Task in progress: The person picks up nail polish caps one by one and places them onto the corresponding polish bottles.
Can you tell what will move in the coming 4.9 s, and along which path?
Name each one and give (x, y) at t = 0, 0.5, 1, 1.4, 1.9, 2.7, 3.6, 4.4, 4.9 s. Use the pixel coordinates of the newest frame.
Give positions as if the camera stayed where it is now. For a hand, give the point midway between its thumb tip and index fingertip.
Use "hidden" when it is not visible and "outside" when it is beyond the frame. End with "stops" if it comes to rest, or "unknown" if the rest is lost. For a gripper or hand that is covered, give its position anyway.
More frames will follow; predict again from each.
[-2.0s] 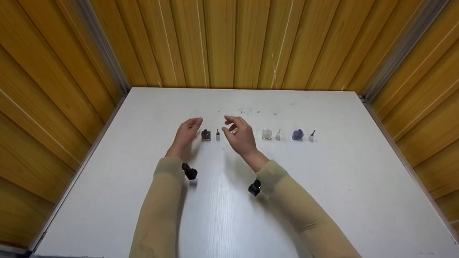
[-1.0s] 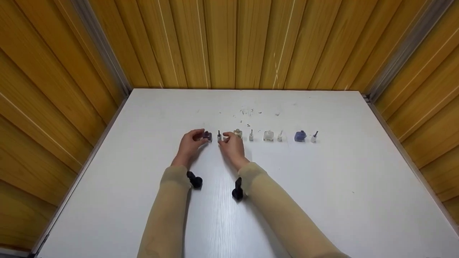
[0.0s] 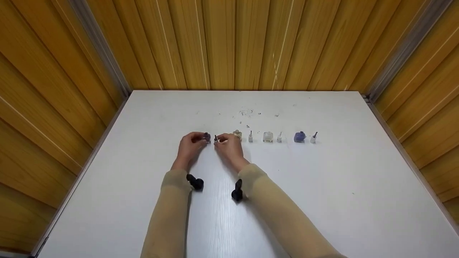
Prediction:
dark purple nail polish bottle: (207, 137) (205, 138) (206, 141) (207, 143) (208, 144) (210, 145) (214, 147) stops
left hand: (208, 140) (207, 141) (209, 143) (210, 145) (211, 146) (215, 147) (219, 150) stops

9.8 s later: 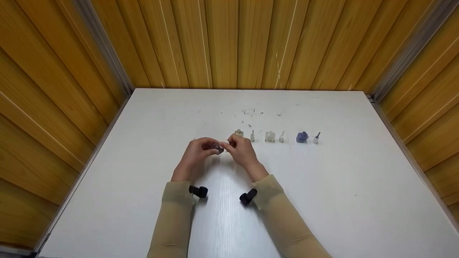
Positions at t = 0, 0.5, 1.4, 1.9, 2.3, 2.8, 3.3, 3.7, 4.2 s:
dark purple nail polish bottle: (218, 148) (216, 149) (218, 147) (217, 146) (213, 142) (210, 136) stops
white cap with dark brush: (225, 144) (224, 144) (223, 143) (222, 141) (216, 135) (212, 129) (210, 131) stops
left hand: (223, 150) (222, 149) (222, 149) (221, 149) (217, 143) (214, 138) (212, 139) stops
right hand: (228, 147) (225, 144) (225, 145) (224, 144) (218, 137) (213, 133) (212, 134) (211, 134) (214, 130)

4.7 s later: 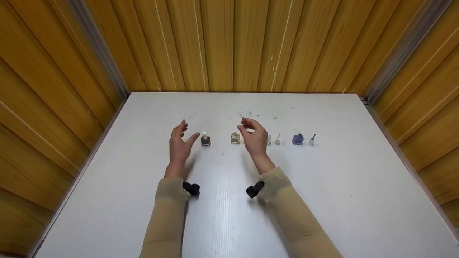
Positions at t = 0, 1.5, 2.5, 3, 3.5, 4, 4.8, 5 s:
left hand: (197, 129) (237, 138) (239, 141) (237, 143) (236, 146) stops
right hand: (244, 125) (253, 140) (252, 141) (252, 138) (252, 137) (252, 143) stops

